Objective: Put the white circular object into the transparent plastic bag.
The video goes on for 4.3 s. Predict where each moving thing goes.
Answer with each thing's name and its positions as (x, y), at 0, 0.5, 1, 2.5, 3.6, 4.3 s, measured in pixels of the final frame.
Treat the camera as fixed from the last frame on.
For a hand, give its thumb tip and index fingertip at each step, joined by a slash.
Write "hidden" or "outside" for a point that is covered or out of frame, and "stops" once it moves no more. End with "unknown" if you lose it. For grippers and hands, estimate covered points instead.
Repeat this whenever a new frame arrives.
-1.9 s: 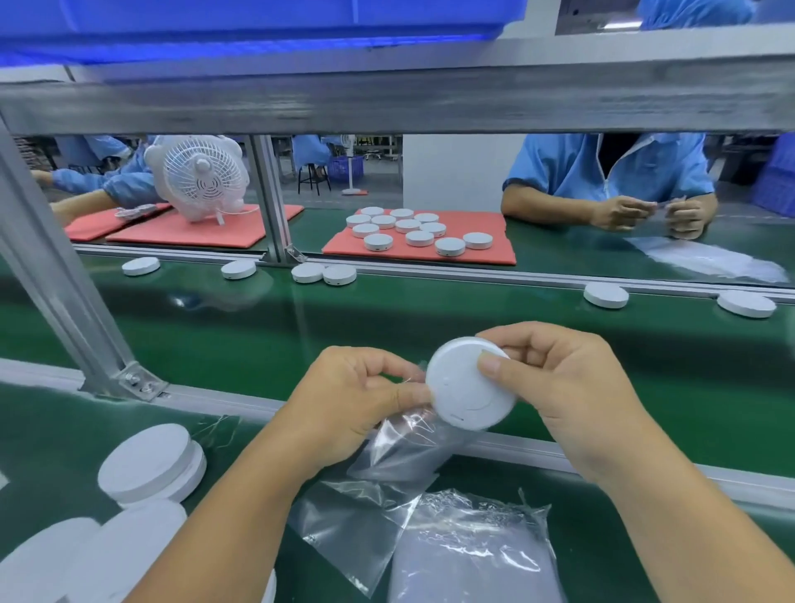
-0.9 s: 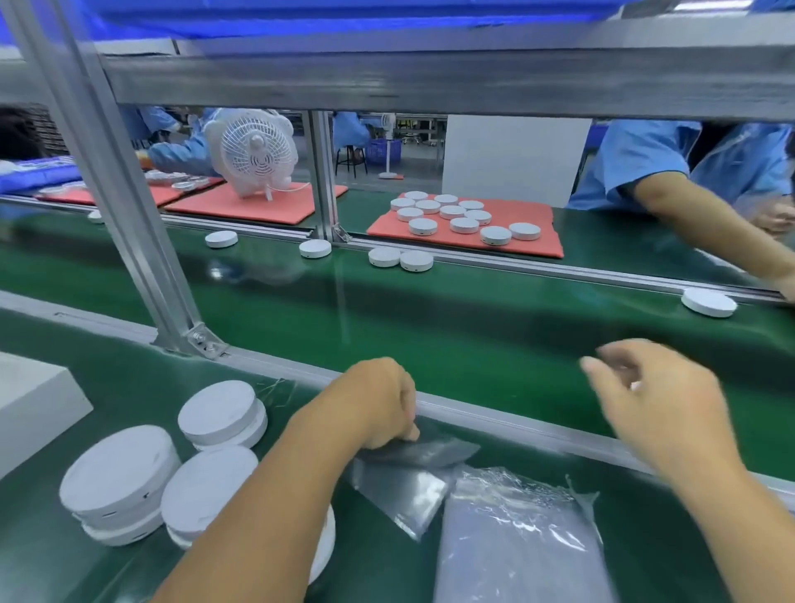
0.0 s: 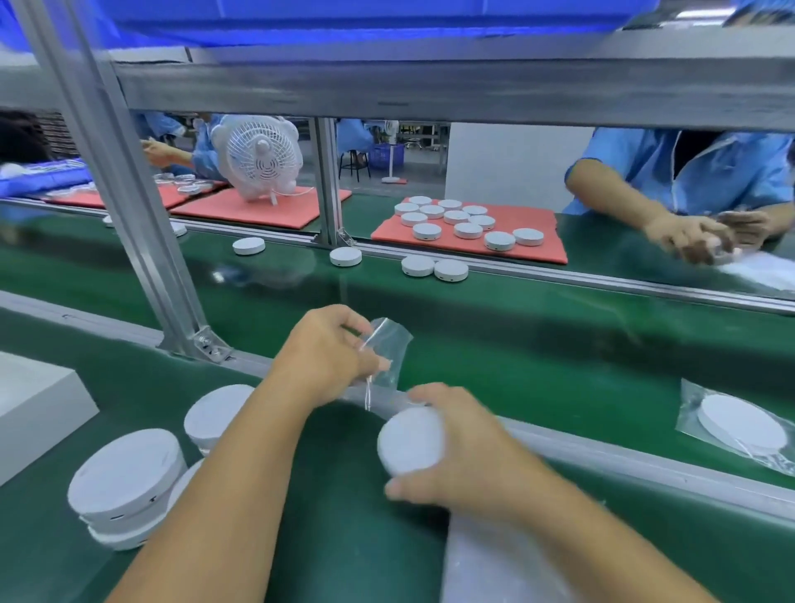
white round disc: (415, 444) (530, 449) (550, 370) (699, 419) (699, 419) hidden
small clear plastic bag: (383, 357) (454, 394) (464, 410) (696, 421) (696, 421) hidden
pack of clear plastic bags: (509, 566) (509, 566) (509, 566) (509, 566) (528, 590) (547, 573)
left hand: (385, 365)/(371, 340) (453, 370)/(448, 372) (457, 397)/(447, 401) (535, 490)/(508, 497) (510, 492)/(499, 484) (321, 328)/(323, 359)
right hand: (385, 489)/(402, 400) (490, 375)/(484, 405) (558, 358)/(549, 343) (543, 412)/(546, 434) (532, 480)/(582, 510) (443, 339)/(422, 361)

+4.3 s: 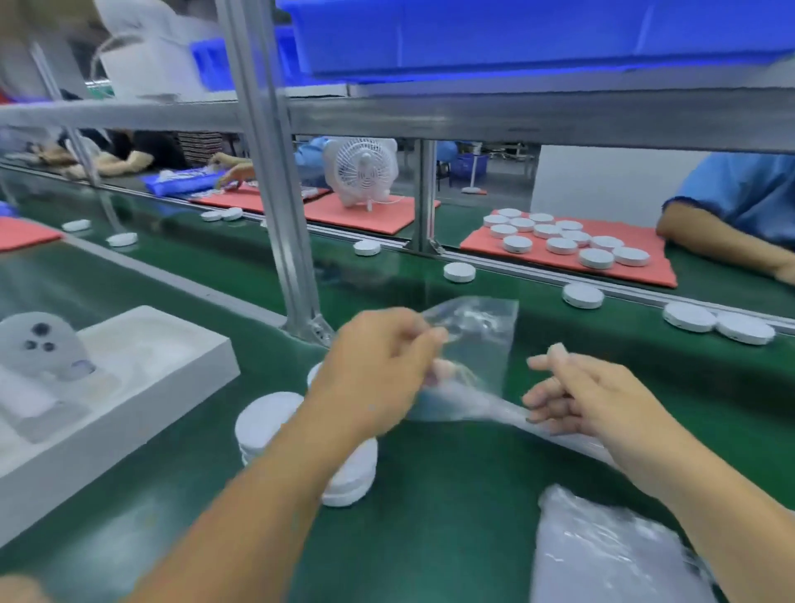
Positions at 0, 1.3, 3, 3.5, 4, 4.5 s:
white round disc: (318, 375) (579, 428) (704, 352) (664, 404) (784, 451) outside
small clear plastic bag: (466, 354) (535, 363) (670, 388) (672, 406) (768, 448) outside
white round disc: (271, 421) (506, 440) (554, 477) stops
stack of white discs: (268, 448) (495, 471) (545, 502) stops
stack of white discs: (347, 472) (347, 472) (347, 472) (347, 472) (540, 580) (431, 478)
left hand: (438, 324)/(437, 352) (482, 377)/(485, 382) (604, 378)/(614, 371) (642, 350)/(624, 374) (554, 520)/(524, 484) (456, 531)/(465, 453)
right hand: (551, 347)/(521, 367) (576, 419)/(567, 402) (705, 348)/(721, 348) (646, 377)/(646, 375) (752, 413)/(772, 402) (620, 469)/(644, 510)

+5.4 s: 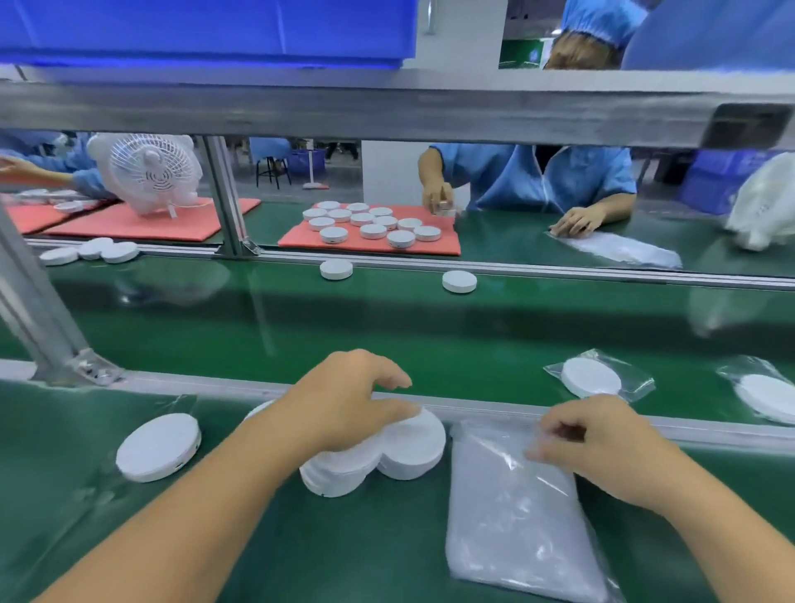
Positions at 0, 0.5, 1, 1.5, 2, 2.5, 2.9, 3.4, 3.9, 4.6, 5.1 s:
white round disc: (411, 438) (415, 433) (410, 428) (410, 428) (410, 428) (410, 428) (410, 428) (405, 424) (475, 299) (442, 309) (489, 322)
small clear plastic bag: hidden hidden hidden hidden hidden (482, 394) (419, 322) (369, 316) (386, 320) (401, 329) (487, 322)
left hand: (421, 404)/(415, 377) (428, 479)/(434, 396) (439, 378)/(425, 349) (428, 365)/(419, 346) (422, 364)/(415, 346) (424, 364)/(419, 347) (439, 332)/(433, 322) (362, 318)/(371, 314) (402, 348)/(396, 338) (422, 351)/(430, 340) (423, 337)/(412, 328)
right hand: (521, 436)/(575, 459) (514, 420)/(551, 440) (520, 413)/(552, 437) (519, 426)/(518, 429) (517, 412)/(526, 424) (520, 404)/(557, 426) (467, 320)/(454, 319) (398, 420)/(435, 423) (484, 294)/(501, 284) (452, 310)/(474, 289) (524, 317)/(523, 330)

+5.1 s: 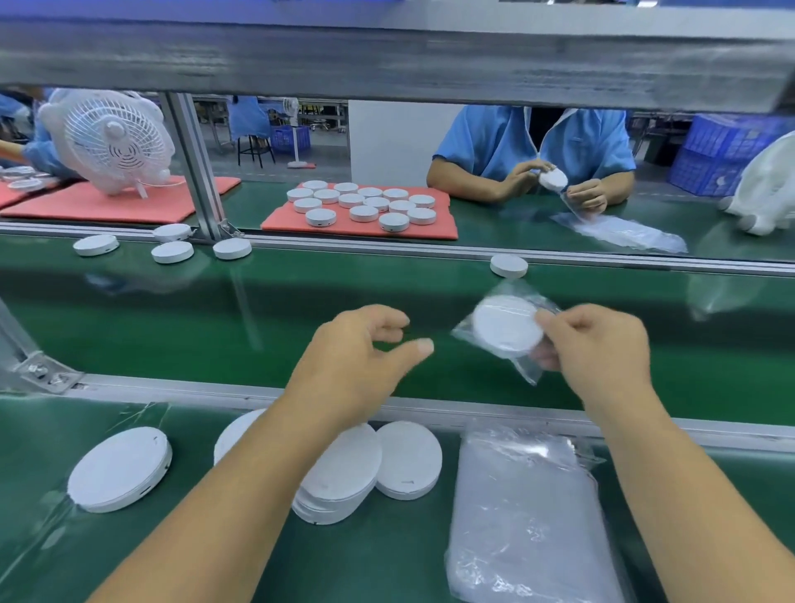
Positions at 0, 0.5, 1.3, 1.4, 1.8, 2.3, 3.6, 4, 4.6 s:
white round disc: (507, 324) (581, 366) (717, 375) stops
small clear plastic bag: (509, 328) (583, 369) (727, 374) stops
white round disc: (340, 463) (340, 463) (340, 463) (340, 463) (340, 463) (340, 463) (479, 297) (479, 305) (449, 347)
small clear plastic bag: hidden hidden hidden hidden (517, 430) (505, 371) (423, 348) (411, 352) (450, 353)
left hand: (425, 339)/(411, 327) (545, 456)/(524, 428) (516, 424)/(509, 410) (508, 441)/(498, 414) (478, 405)/(474, 420) (469, 329)/(464, 345) (424, 364)/(413, 343) (424, 351)/(421, 333) (434, 309)/(448, 325)
right hand: (536, 313)/(536, 328) (577, 350)/(584, 341) (527, 432)/(540, 431) (527, 423)/(540, 430) (509, 442)/(511, 426) (492, 419)/(499, 405) (475, 300)/(486, 270) (473, 307)/(487, 274) (464, 311)/(438, 311)

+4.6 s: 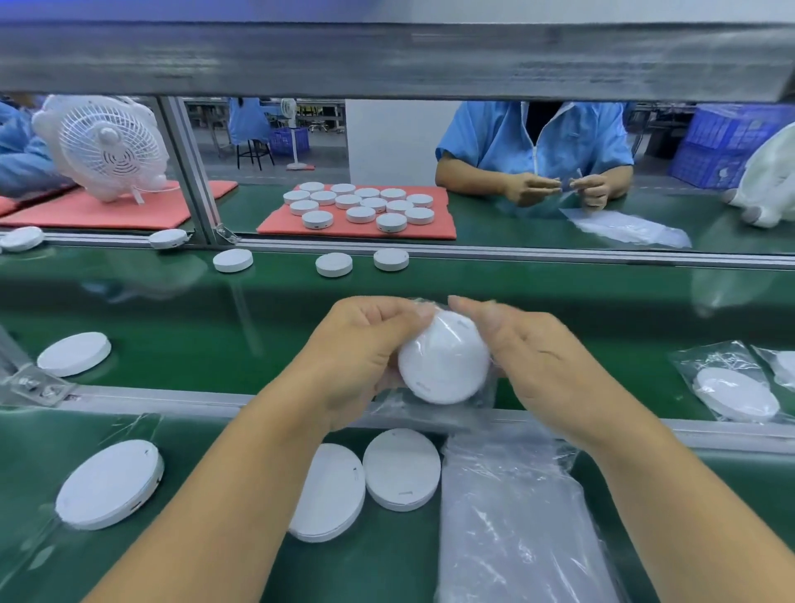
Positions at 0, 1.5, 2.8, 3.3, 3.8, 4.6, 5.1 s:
white round disc: (443, 357) (764, 384) (764, 384) (764, 384) (764, 384) hidden hidden
small clear plastic bag: (441, 367) (772, 388) (772, 388) (772, 388) (772, 388) hidden hidden
white round disc: (401, 469) (401, 469) (496, 333) (569, 367) (651, 374) stops
small clear plastic bag: hidden (443, 343) (474, 396) (572, 370) (647, 376) stops
white round disc: hidden (248, 373) (248, 373) (248, 373) (248, 373) (248, 373) (335, 353)
small clear plastic bag: hidden hidden hidden hidden hidden (365, 344) (271, 331)
left hand: (430, 314)/(444, 330) (413, 313)/(418, 332) (463, 338)/(458, 352) (508, 452)/(485, 438) (481, 396)/(456, 420) (371, 295)/(363, 328) (304, 321)/(298, 350)
right hand: (460, 317)/(433, 317) (442, 361)/(440, 382) (500, 316)/(508, 301) (597, 354)/(597, 382) (501, 355)/(487, 406) (402, 326)/(401, 334) (340, 358)/(363, 344)

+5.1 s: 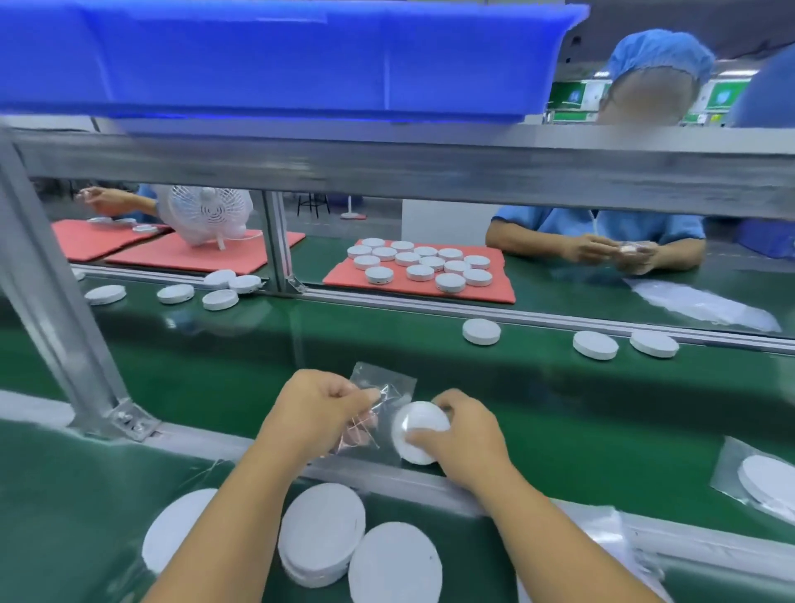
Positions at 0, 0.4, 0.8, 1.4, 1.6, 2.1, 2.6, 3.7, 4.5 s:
white round disc: (421, 433) (563, 459) (615, 476) (578, 484) (581, 438) (665, 480) stops
small clear plastic bag: (373, 410) (476, 499) (531, 517) (567, 473) (572, 438) (660, 473) stops
white round disc: (323, 459) (323, 459) (323, 459) (323, 459) (323, 459) (323, 459) (323, 459) (622, 468) (654, 433)
small clear plastic bag: hidden hidden hidden hidden hidden hidden (545, 414) (471, 457) (511, 440)
left hand: (377, 387)/(369, 415) (457, 452)/(442, 454) (500, 456)/(487, 452) (508, 386)/(500, 403) (576, 522)/(545, 514) (533, 479)/(538, 503) (485, 394)/(493, 411) (468, 415)/(472, 415) (507, 446)/(500, 445)
right hand: (406, 425)/(427, 413) (548, 375)/(562, 368) (562, 396)/(573, 384) (544, 411)/(546, 416) (588, 417)/(590, 434) (556, 410)/(532, 471) (564, 536)/(620, 564) (552, 434)/(549, 403) (587, 377)/(595, 374)

